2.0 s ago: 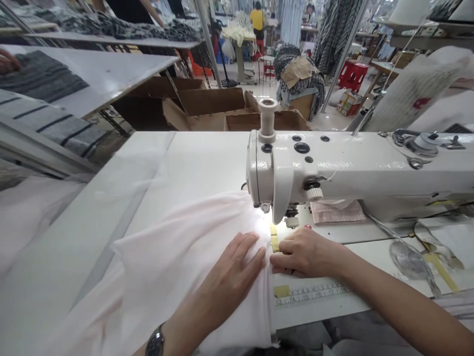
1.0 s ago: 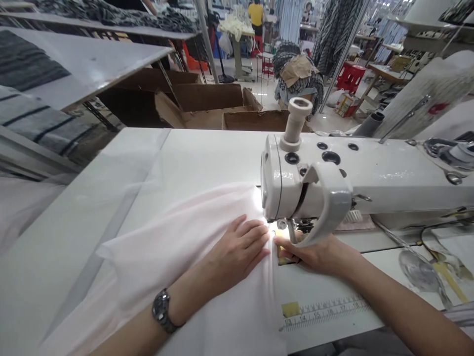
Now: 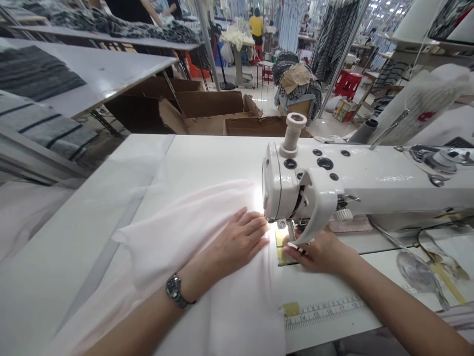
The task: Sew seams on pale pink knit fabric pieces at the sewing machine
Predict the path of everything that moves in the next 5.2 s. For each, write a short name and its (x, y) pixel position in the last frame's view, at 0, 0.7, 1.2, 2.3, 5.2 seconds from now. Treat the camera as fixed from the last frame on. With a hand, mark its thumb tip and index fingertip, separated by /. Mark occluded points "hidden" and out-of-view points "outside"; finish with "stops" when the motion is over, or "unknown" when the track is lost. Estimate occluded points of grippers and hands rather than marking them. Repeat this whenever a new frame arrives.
pale pink knit fabric panel: (191, 259) (195, 273) (197, 275) (191, 294) (188, 225)
left hand: (267, 236)/(268, 237) (272, 276)/(274, 241) (278, 323)/(281, 280) outside/(286, 337) (266, 242)/(270, 240)
right hand: (288, 246)/(291, 245) (290, 238)/(299, 241) (290, 245)/(296, 246) outside unknown

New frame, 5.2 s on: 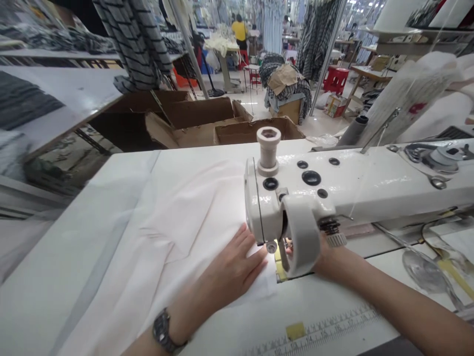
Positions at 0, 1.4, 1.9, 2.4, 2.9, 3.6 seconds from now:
pale pink knit fabric panel: (174, 252) (170, 226) outside (149, 329) (159, 291) outside
left hand: (263, 260)/(267, 255) (251, 224)/(253, 229) (237, 279)/(225, 263) (252, 263)/(269, 253) (252, 251)/(262, 251) (201, 285)/(211, 268)

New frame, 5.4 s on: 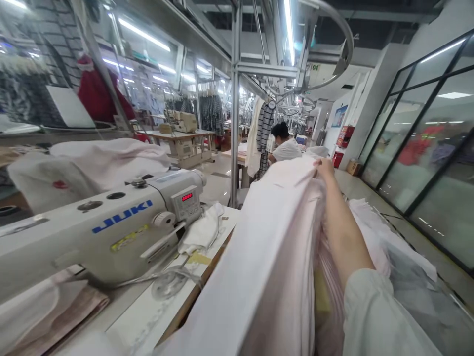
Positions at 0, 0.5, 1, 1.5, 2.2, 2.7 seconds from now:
pale pink knit fabric panel: (270, 252) (252, 289) outside hidden hidden hidden

